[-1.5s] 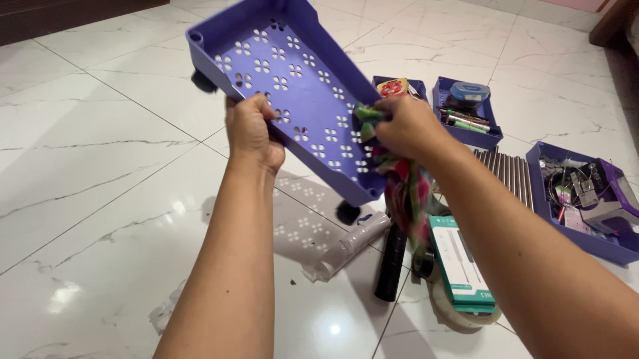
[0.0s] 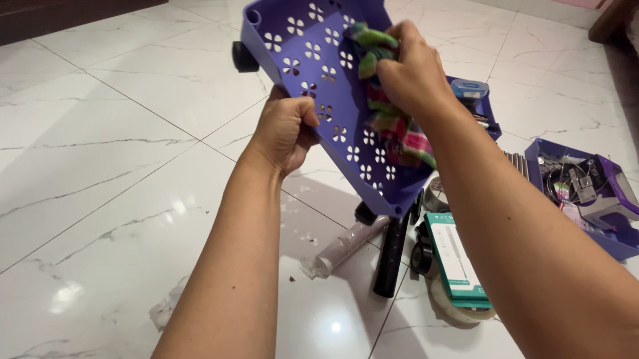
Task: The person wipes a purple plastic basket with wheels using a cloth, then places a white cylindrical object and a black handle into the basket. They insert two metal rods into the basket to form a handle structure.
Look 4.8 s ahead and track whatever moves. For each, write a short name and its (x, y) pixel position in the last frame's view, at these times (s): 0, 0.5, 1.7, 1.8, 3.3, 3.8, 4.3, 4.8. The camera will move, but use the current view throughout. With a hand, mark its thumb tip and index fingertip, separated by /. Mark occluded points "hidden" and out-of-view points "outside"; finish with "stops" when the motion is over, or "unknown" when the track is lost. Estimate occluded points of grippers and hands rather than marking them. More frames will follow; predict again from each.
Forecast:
purple plastic basket with wheels: (339, 100) (344, 132) (294, 70) (281, 66) (273, 57) (275, 68) (246, 52) (345, 70)
multicolored plaid cloth: (389, 100) (344, 86) (353, 117) (351, 106) (368, 157) (391, 115) (401, 136) (428, 33)
left hand: (313, 121)/(317, 77) (301, 130)/(317, 97) (281, 103)/(274, 106) (274, 106)/(273, 101) (273, 102)/(243, 88) (274, 106)/(256, 91) (254, 113)/(245, 84) (296, 129)/(308, 92)
right hand: (389, 66)/(385, 41) (321, 101)/(282, 71) (337, 163)/(296, 146) (342, 153)/(305, 153) (362, 141)/(355, 105) (408, 101)/(415, 63) (431, 107)/(428, 78) (417, 32)/outside

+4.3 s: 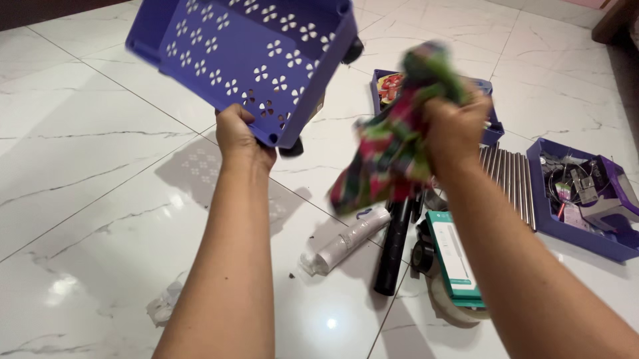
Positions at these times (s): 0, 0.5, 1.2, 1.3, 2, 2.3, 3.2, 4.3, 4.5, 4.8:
purple plastic basket with wheels: (243, 52) (342, 69) (326, 99) (294, 87) (246, 77) (222, 98) (321, 137) (275, 128) (280, 127) (273, 128)
multicolored plaid cloth: (399, 135) (425, 31) (388, 38) (366, 61) (344, 80) (318, 118) (323, 108) (305, 167) (318, 98) (320, 159)
left hand: (251, 113)/(242, 84) (293, 128)/(306, 91) (271, 173)/(248, 111) (252, 158)/(212, 100) (286, 27)/(224, 29) (219, 58)/(206, 63) (238, 97)/(283, 78) (188, 100)/(247, 100) (197, 103)/(246, 89) (184, 109)/(230, 84)
right hand: (429, 105)/(426, 76) (414, 30)/outside (371, 36)/(363, 16) (363, 82)/(357, 38) (343, 126)/(335, 81) (308, 164)/(296, 124) (295, 138)/(294, 75) (297, 202)/(290, 137) (311, 123)/(309, 80) (315, 184)/(315, 132)

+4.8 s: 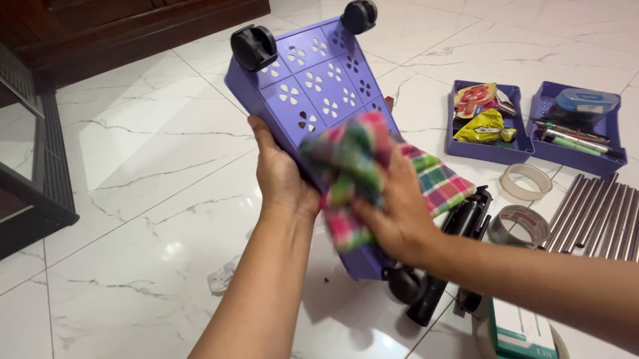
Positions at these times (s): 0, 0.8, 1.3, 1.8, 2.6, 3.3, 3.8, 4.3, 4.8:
purple plastic basket with wheels: (324, 140) (335, 170) (331, 172) (336, 169) (337, 144) (279, 109) (275, 104) (273, 91) (300, 156)
multicolored plaid cloth: (364, 175) (351, 62) (361, 62) (364, 57) (385, 88) (370, 173) (393, 139) (421, 125) (373, 184)
left hand: (248, 120)/(291, 98) (286, 115)/(319, 162) (292, 116)/(309, 170) (299, 112)/(316, 166) (251, 92)/(311, 101) (176, 97)/(233, 83) (169, 125)/(213, 96) (309, 117)/(277, 98) (290, 138)/(294, 135)
right hand: (356, 199)/(363, 147) (369, 73)/(351, 45) (379, 67)/(358, 59) (374, 58)/(350, 48) (373, 108)/(379, 85) (389, 182)/(372, 190) (400, 124)/(383, 125) (428, 126)/(425, 101) (407, 183)/(379, 139)

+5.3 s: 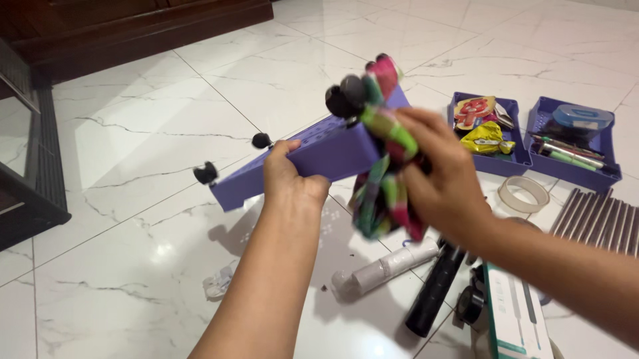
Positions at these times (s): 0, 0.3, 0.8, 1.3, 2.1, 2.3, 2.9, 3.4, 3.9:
purple plastic basket with wheels: (312, 152) (306, 156) (317, 147) (330, 141) (323, 143) (332, 132) (346, 136) (369, 161) (359, 94)
multicolored plaid cloth: (384, 160) (394, 136) (415, 118) (432, 141) (407, 165) (431, 133) (457, 146) (505, 252) (416, 209)
left hand: (295, 139)/(300, 136) (299, 142)/(301, 140) (312, 136)/(311, 136) (297, 141)/(302, 139) (293, 140)/(298, 140) (297, 136)/(305, 137) (302, 146)/(308, 140) (316, 140)/(328, 146) (344, 102)/(355, 98)
right hand: (410, 166)/(387, 120) (411, 135)/(390, 101) (428, 127)/(410, 78) (456, 130)/(437, 82) (426, 152)/(397, 134) (448, 126)/(417, 84) (462, 122)/(451, 115) (443, 110)/(422, 125) (413, 91)/(404, 110)

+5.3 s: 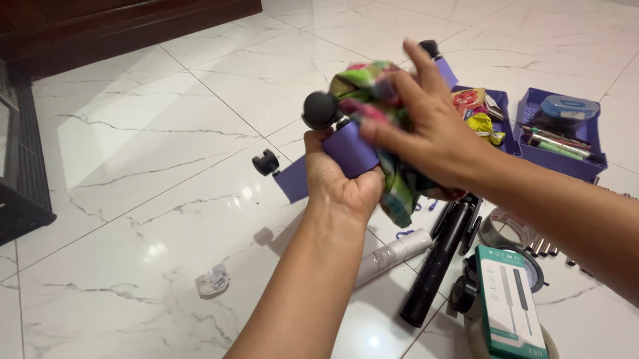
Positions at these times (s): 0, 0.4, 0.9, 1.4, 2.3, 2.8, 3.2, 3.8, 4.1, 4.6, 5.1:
purple plastic basket with wheels: (359, 140) (373, 137) (368, 144) (367, 148) (382, 154) (394, 124) (338, 132) (312, 170) (298, 171) (314, 156) (329, 148)
multicolored plaid cloth: (384, 125) (393, 127) (395, 131) (414, 127) (478, 139) (480, 123) (451, 104) (392, 128) (404, 153) (420, 149) (429, 150)
left hand: (324, 117)/(337, 110) (326, 126)/(340, 120) (325, 123)/(334, 123) (327, 139)/(334, 139) (340, 145)/(350, 150) (308, 119)/(342, 120) (359, 77)/(368, 94) (352, 108)/(371, 104) (346, 103)/(361, 99) (327, 109)/(347, 106) (318, 111)/(335, 107)
right hand: (371, 126)/(379, 80) (407, 127)/(411, 104) (408, 126)/(407, 111) (422, 114)/(417, 101) (483, 119)/(482, 109) (477, 101)/(492, 89) (442, 89)/(458, 64) (403, 119)/(402, 91) (408, 109)/(398, 85) (398, 139)/(415, 101) (412, 140)/(436, 115)

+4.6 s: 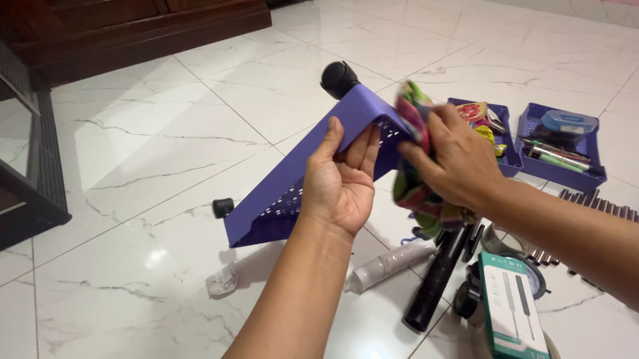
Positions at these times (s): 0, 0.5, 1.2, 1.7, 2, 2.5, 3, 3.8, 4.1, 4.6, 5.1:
purple plastic basket with wheels: (319, 165) (334, 157) (335, 130) (347, 126) (363, 124) (386, 132) (387, 164) (422, 169) (375, 150) (398, 156) (397, 156)
multicolored plaid cloth: (419, 160) (428, 162) (386, 92) (392, 136) (455, 144) (515, 146) (502, 156) (386, 128) (379, 194) (397, 151) (393, 146)
left hand: (333, 121)/(351, 118) (324, 122)/(340, 119) (317, 99)/(343, 97) (312, 112)/(335, 107) (300, 103)/(327, 96) (308, 83)/(297, 103) (312, 133)/(311, 137) (359, 126)/(353, 138) (320, 118)/(323, 127) (338, 118)/(341, 129) (345, 117)/(343, 122)
right hand: (398, 149)/(415, 115) (411, 152)/(433, 129) (391, 125)/(405, 76) (392, 138)/(408, 84) (452, 131)/(457, 93) (464, 101)/(482, 98) (455, 112)/(467, 108) (368, 130)/(355, 120) (363, 205)/(337, 198) (353, 147)/(351, 143) (355, 131)/(343, 114)

